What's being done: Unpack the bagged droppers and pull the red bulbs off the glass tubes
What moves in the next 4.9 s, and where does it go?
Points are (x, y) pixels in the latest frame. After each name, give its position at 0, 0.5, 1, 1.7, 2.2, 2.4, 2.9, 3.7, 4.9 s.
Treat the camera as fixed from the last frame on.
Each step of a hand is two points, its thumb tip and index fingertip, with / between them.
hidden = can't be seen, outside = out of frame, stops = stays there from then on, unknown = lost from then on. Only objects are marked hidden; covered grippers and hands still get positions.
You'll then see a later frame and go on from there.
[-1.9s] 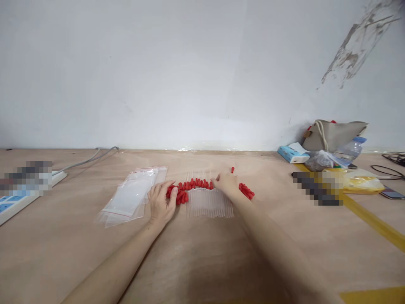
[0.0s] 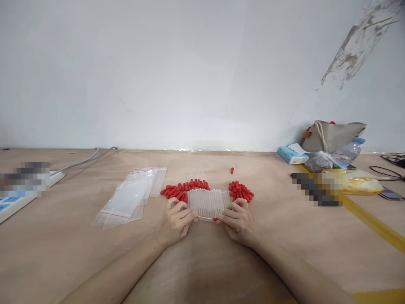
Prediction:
red rubber bulb: (215, 220) (244, 189) (245, 185) (246, 189) hidden hidden hidden hidden hidden
clear glass tube: (203, 219) (186, 197) (189, 203) (185, 207) hidden hidden hidden hidden hidden
red rubber bulb: (206, 186) (206, 186) (206, 186) (206, 186) (209, 184) (207, 183) (211, 199) (208, 219) (254, 179)
clear glass tube: hidden hidden hidden hidden hidden (205, 175) (198, 195) (199, 218) (186, 198)
left hand: (190, 212)/(195, 214) (184, 204)/(191, 198) (189, 207)/(195, 204) (182, 205)/(190, 205) (165, 196)/(174, 191) (165, 196)/(173, 189) (187, 201)/(192, 191) (198, 216)/(201, 216) (184, 202)/(191, 196)
right hand: (222, 218)/(220, 218) (244, 190)/(240, 186) (246, 188)/(245, 186) (239, 186)/(243, 189) (205, 184)/(209, 188) (204, 184)/(207, 187) (217, 202)/(213, 199) (212, 220)/(213, 220) (253, 183)/(253, 180)

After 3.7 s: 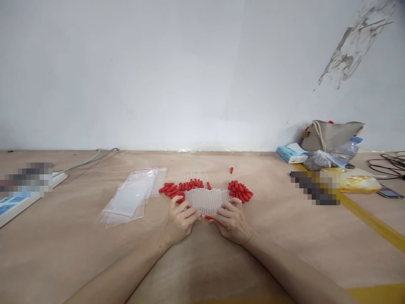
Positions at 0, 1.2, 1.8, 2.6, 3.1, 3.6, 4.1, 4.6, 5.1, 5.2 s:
red rubber bulb: (208, 218) (252, 178) (245, 193) hidden hidden hidden hidden hidden hidden hidden
clear glass tube: (199, 217) (186, 197) (188, 205) hidden hidden hidden hidden hidden hidden hidden
red rubber bulb: (209, 186) (209, 186) (209, 186) (209, 186) (210, 184) (213, 214) (211, 219) (213, 220) (246, 187) (246, 187)
clear glass tube: hidden hidden hidden hidden (208, 170) (203, 214) (202, 219) (203, 219) (184, 192) (184, 193)
left hand: (199, 215)/(201, 215) (184, 202)/(191, 196) (192, 207)/(194, 201) (185, 199)/(188, 193) (182, 197)/(185, 189) (200, 216)/(205, 210) (197, 217)/(200, 217) (195, 216)/(200, 217) (180, 200)/(186, 192) (181, 200)/(187, 194)
right hand: (212, 219)/(213, 219) (252, 182)/(252, 179) (240, 191)/(238, 191) (226, 183)/(224, 186) (210, 178)/(212, 182) (215, 215)/(215, 215) (214, 220)/(218, 220) (218, 219)/(218, 221) (246, 191)/(243, 185) (247, 190)/(245, 183)

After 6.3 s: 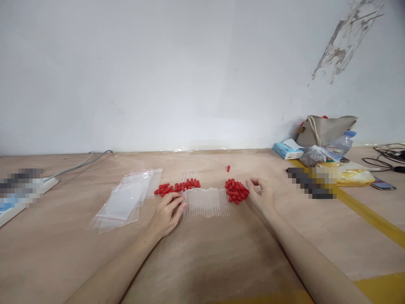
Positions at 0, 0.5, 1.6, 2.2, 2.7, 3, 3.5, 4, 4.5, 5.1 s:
red rubber bulb: (198, 183) (204, 177) (206, 211) (205, 218) (211, 218) (224, 195) (239, 183) (240, 192) hidden hidden
clear glass tube: hidden hidden (196, 211) (196, 217) (199, 216) (181, 192) (185, 200) (186, 205) hidden hidden
left hand: (183, 205)/(187, 198) (173, 197)/(173, 187) (194, 211)/(197, 207) (193, 216)/(197, 216) (187, 212)/(191, 212) (175, 201)/(181, 191) (186, 201)/(191, 198) (194, 211)/(194, 198) (191, 210)/(197, 200) (189, 209)/(195, 199)
right hand: (248, 181)/(247, 183) (199, 180)/(202, 183) (212, 212)/(211, 211) (211, 217)/(211, 218) (219, 216)/(215, 216) (230, 201)/(224, 193) (241, 186)/(242, 185) (237, 191)/(236, 189) (230, 190)/(228, 190) (199, 182)/(202, 179)

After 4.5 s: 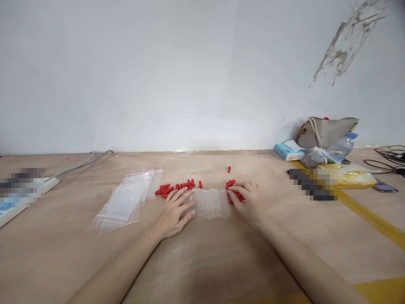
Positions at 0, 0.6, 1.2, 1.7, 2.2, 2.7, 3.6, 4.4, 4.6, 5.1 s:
red rubber bulb: (201, 184) (201, 183) (207, 210) (207, 219) (229, 187) (247, 180) hidden hidden hidden hidden
clear glass tube: hidden hidden (198, 208) (198, 218) (184, 194) (190, 199) hidden hidden hidden hidden
red rubber bulb: hidden hidden (193, 183) (193, 183) (193, 183) (193, 183) (193, 183) (198, 177) (205, 194) (207, 210)
clear glass tube: hidden hidden hidden hidden hidden hidden hidden (194, 170) (192, 189) (197, 210)
left hand: (193, 211)/(198, 201) (190, 209)/(196, 200) (193, 208)/(197, 202) (196, 215)/(197, 216) (182, 202)/(189, 191) (191, 205)/(197, 199) (179, 196)/(182, 187) (176, 195)/(177, 186) (185, 202)/(183, 187) (194, 210)/(197, 210)
right hand: (231, 191)/(229, 191) (200, 182)/(203, 180) (212, 212)/(205, 206) (210, 219)/(209, 217) (234, 196)/(228, 186) (249, 181)/(250, 183) (230, 180)/(228, 181) (200, 180)/(201, 183) (206, 194)/(207, 194) (209, 211)/(209, 209)

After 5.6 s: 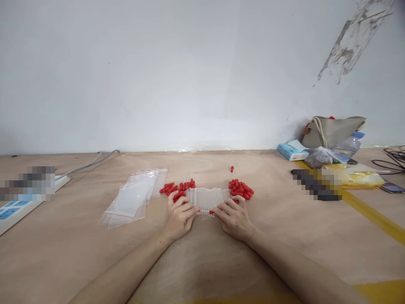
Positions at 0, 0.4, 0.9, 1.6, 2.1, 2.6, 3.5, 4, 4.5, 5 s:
red rubber bulb: (211, 212) (235, 187) (248, 180) (253, 184) hidden hidden hidden hidden hidden hidden
clear glass tube: (202, 212) (198, 198) (223, 196) (227, 202) hidden hidden hidden hidden hidden hidden
red rubber bulb: hidden hidden (193, 183) (193, 183) (193, 183) (192, 182) (218, 214) (235, 204) (250, 176) (249, 183)
clear glass tube: hidden hidden hidden hidden hidden hidden (209, 214) (200, 206) (227, 197) (228, 202)
left hand: (198, 211)/(201, 211) (192, 201)/(198, 196) (224, 201)/(228, 204) (232, 209)/(229, 206) (183, 194)/(187, 191) (179, 192)/(183, 187) (206, 213)/(208, 213) (194, 208)/(200, 206) (231, 206)/(234, 207) (242, 215)/(237, 202)
right hand: (220, 211)/(215, 212) (239, 191)/(234, 187) (251, 180)/(253, 181) (252, 182)/(252, 185) (231, 173)/(230, 174) (191, 180)/(195, 183) (221, 214)/(220, 212) (236, 207)/(232, 205) (250, 177)/(250, 176) (247, 181)/(245, 182)

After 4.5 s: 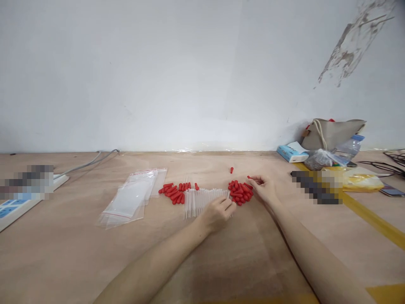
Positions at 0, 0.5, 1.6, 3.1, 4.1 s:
red rubber bulb: (197, 187) (197, 187) (213, 194) (229, 195) (248, 185)
clear glass tube: hidden hidden (220, 179) (186, 191) (187, 201)
left hand: (231, 207)/(233, 208) (241, 216)/(236, 203) (209, 194)/(209, 197) (185, 192)/(190, 192) (185, 197)/(187, 197)
right hand: (249, 178)/(250, 177) (247, 182)/(245, 183) (214, 196)/(209, 200) (230, 193)/(229, 200) (246, 183)/(248, 185)

